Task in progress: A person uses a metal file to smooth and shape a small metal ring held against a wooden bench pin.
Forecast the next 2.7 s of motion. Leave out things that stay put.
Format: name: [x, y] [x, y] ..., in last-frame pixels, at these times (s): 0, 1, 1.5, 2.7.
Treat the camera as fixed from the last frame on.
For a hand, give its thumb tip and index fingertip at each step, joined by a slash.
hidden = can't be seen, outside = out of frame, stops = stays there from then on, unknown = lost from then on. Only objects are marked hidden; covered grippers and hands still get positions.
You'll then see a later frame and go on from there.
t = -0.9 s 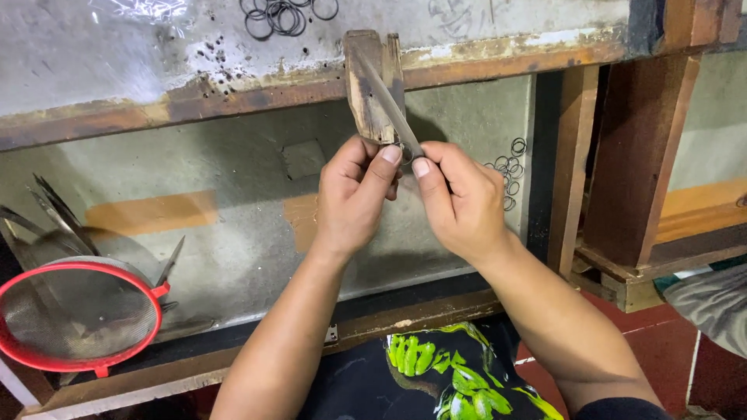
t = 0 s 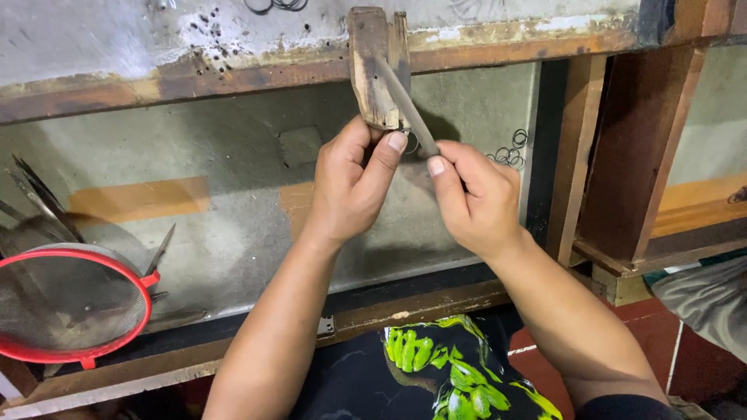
metal file: [407, 108] [433, 138] [399, 101] [431, 145]
right hand: [441, 159]/[427, 154] [458, 188]/[441, 182] [427, 154]/[411, 142] [451, 192]/[439, 183]

